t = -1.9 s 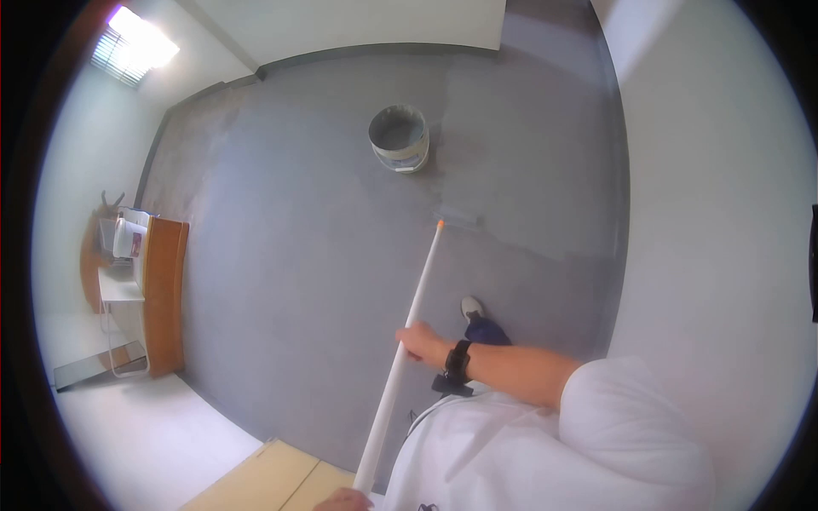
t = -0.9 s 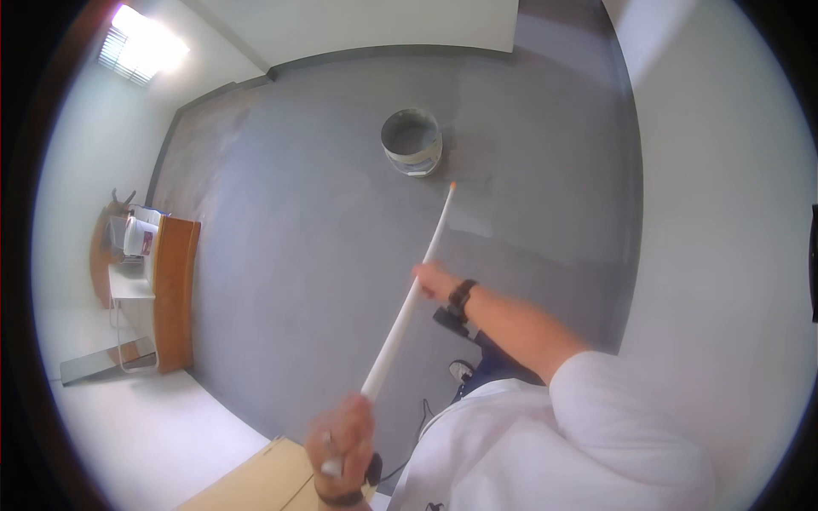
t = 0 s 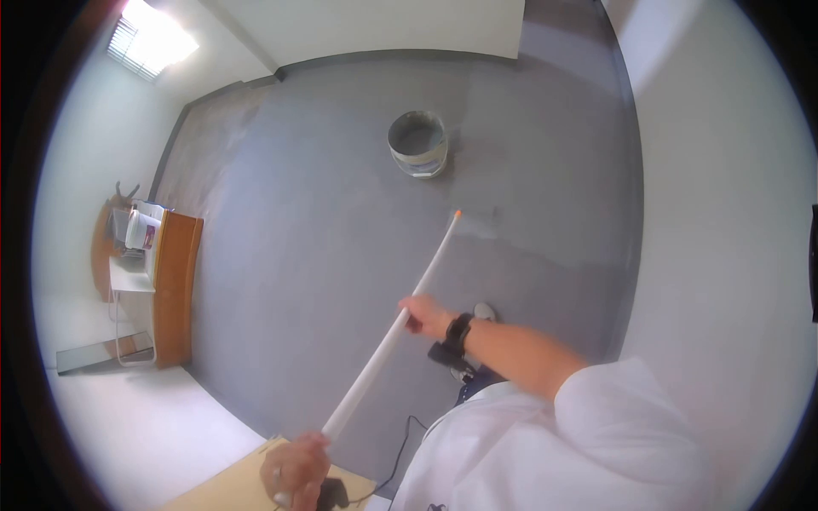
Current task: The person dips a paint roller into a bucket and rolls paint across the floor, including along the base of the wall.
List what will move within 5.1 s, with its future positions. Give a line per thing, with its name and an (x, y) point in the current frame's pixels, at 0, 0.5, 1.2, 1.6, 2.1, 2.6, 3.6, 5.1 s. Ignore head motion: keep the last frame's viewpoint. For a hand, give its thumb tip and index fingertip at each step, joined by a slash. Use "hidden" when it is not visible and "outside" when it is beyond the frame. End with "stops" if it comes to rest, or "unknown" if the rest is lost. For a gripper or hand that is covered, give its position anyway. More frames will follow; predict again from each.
paint roller on a long white pole: (395, 332) (458, 245) (431, 361) (486, 276) (450, 371) (482, 322) (539, 267) (610, 399)
left hand: (325, 484)/(318, 472) (437, 334)/(431, 340) (394, 492)/(388, 500) (486, 359)/(483, 361) (413, 509)/(410, 507) (468, 431)/(464, 436) (560, 365)/(559, 371) outside
right hand: (400, 305)/(401, 309) (459, 216)/(459, 222) (432, 317)/(436, 322) (479, 240)/(481, 248) (448, 333)/(452, 343) (477, 279)/(477, 288) (516, 235)/(518, 243) (565, 352)/(564, 359)

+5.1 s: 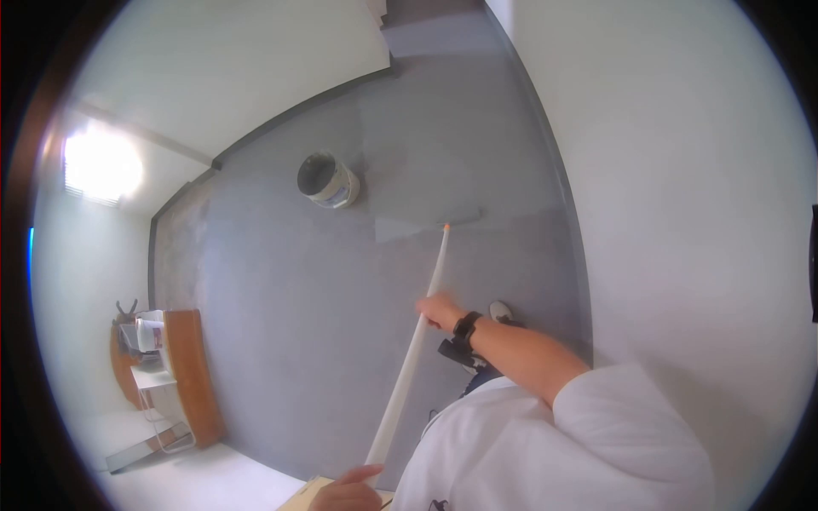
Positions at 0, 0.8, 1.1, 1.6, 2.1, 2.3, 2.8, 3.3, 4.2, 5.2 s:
paint roller on a long white pole: (419, 336) (456, 287) (475, 271) (474, 278) (473, 275) (468, 274) (449, 287) (449, 283) (453, 241) (369, 223)
left hand: outside (500, 489)/(484, 480) (531, 460)/(515, 452) (537, 461)/(526, 457) (541, 460)/(526, 451) (543, 453)/(526, 448) (514, 450)/(498, 450) (509, 478)/(498, 473) (540, 378)/(519, 371) (355, 280)/(345, 277)
right hand: (420, 306)/(424, 314) (442, 259)/(444, 265) (453, 238)/(455, 244) (451, 247)/(451, 252) (450, 252)/(452, 259) (443, 247)/(445, 254) (429, 257)/(431, 263) (430, 264)/(433, 272) (431, 228)/(432, 235) (376, 215)/(380, 219)

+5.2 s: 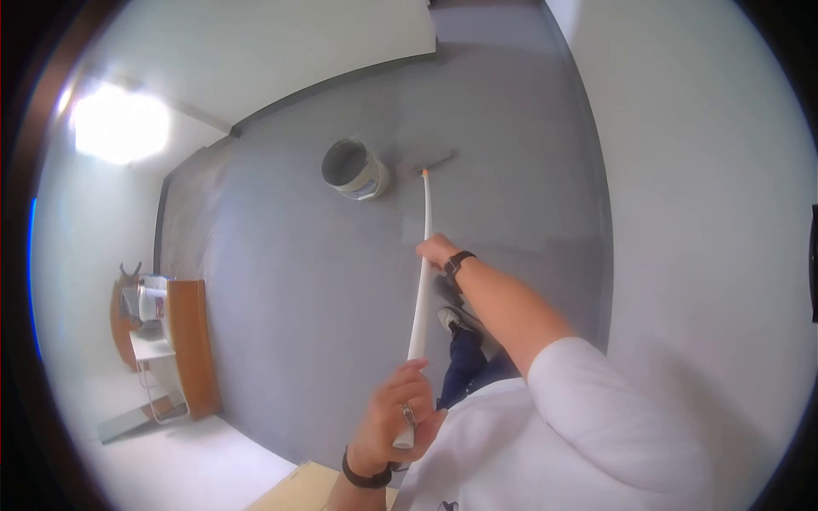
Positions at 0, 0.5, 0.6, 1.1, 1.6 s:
paint roller on a long white pole: (423, 287) (456, 313) (465, 320) (501, 347) (537, 347)

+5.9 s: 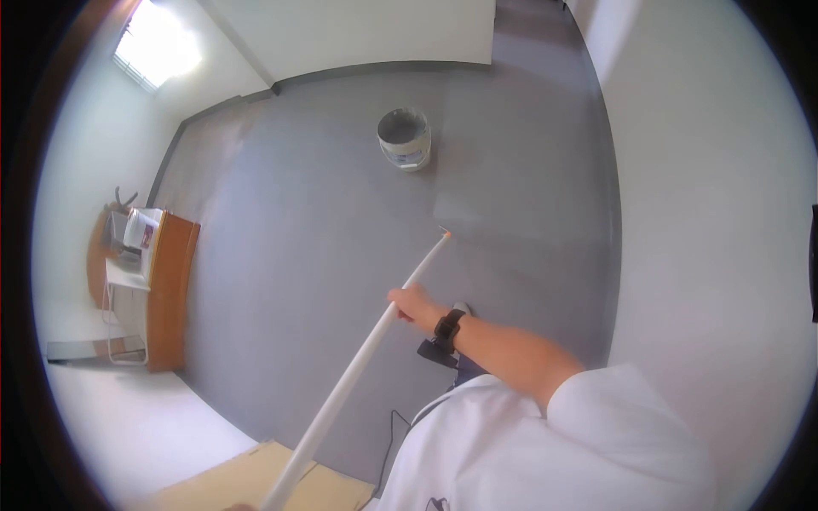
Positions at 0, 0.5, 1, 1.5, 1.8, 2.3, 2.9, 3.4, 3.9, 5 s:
paint roller on a long white pole: hidden (427, 399) (429, 395) (419, 412) (427, 393) (421, 403) (430, 408) (434, 421) (451, 400) (471, 427)

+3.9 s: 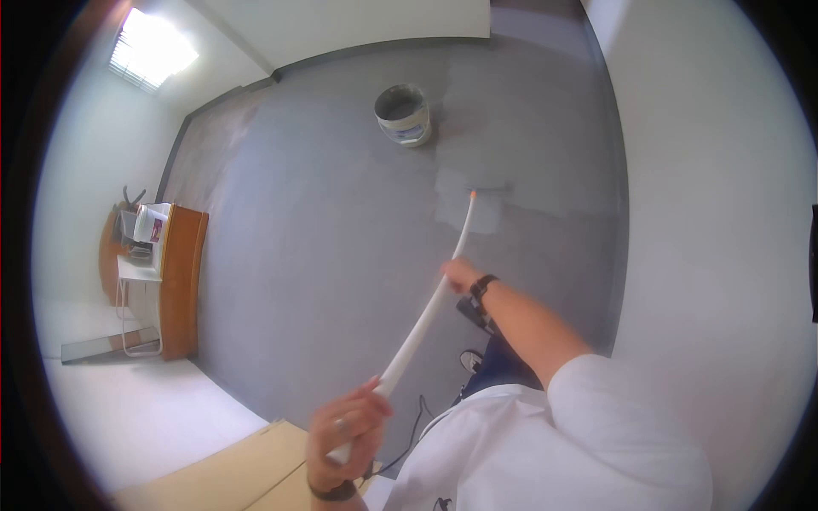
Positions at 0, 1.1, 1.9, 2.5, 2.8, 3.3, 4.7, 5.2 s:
paint roller on a long white pole: (433, 307) (477, 366) (524, 358) (573, 369) (606, 336) (603, 398) (649, 382) (678, 392)
left hand: (370, 436)/(365, 437) (440, 507)/outside (505, 496)/(510, 501) outside (662, 454)/(659, 465) outside (676, 467)/(678, 475) (707, 493)/(708, 492)
right hand: (443, 269)/(444, 276) (476, 310)/(477, 318) (510, 300)/(511, 306) (534, 317)/(536, 326) (564, 284)/(565, 291) (565, 342)/(565, 350) (618, 322)/(617, 329) (636, 343)/(634, 351)

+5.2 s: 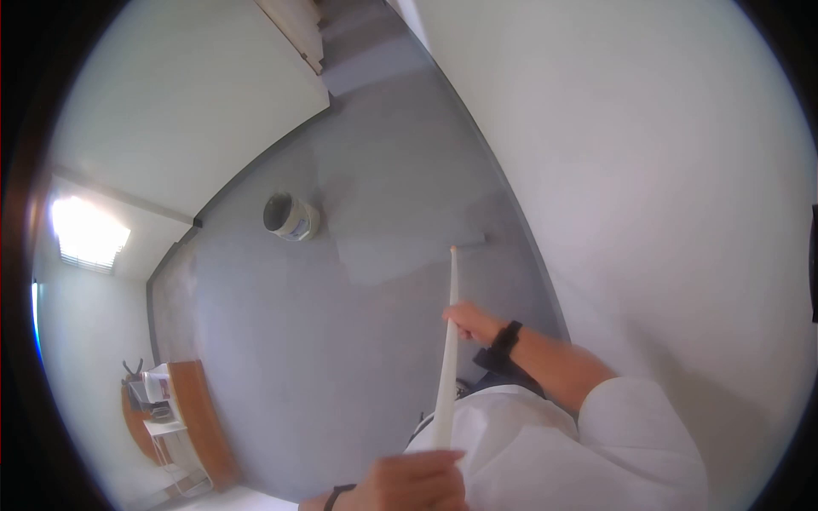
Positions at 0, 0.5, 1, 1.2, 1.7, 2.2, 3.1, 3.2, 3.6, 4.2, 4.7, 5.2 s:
paint roller on a long white pole: (450, 354) (495, 316) (494, 381) (477, 374) (493, 383) (497, 400) (471, 339) (475, 345) (495, 409) (513, 477) outside outside
left hand: outside (557, 408)/(544, 409) (469, 355)/(480, 336) (475, 321)/(478, 311) (485, 337)/(487, 335) (509, 374)/(501, 358) (484, 330)/(478, 323) (487, 335)/(481, 331) (507, 402)/(498, 392) (526, 472)/(517, 451) outside outside
right hand: (446, 315)/(453, 322) (473, 276)/(476, 281) (525, 453)/(500, 426) (482, 468)/(476, 436) (494, 486)/(499, 471) outside (497, 435)/(502, 415) (498, 436)/(504, 415) (517, 509)/(525, 491) outside outside outside

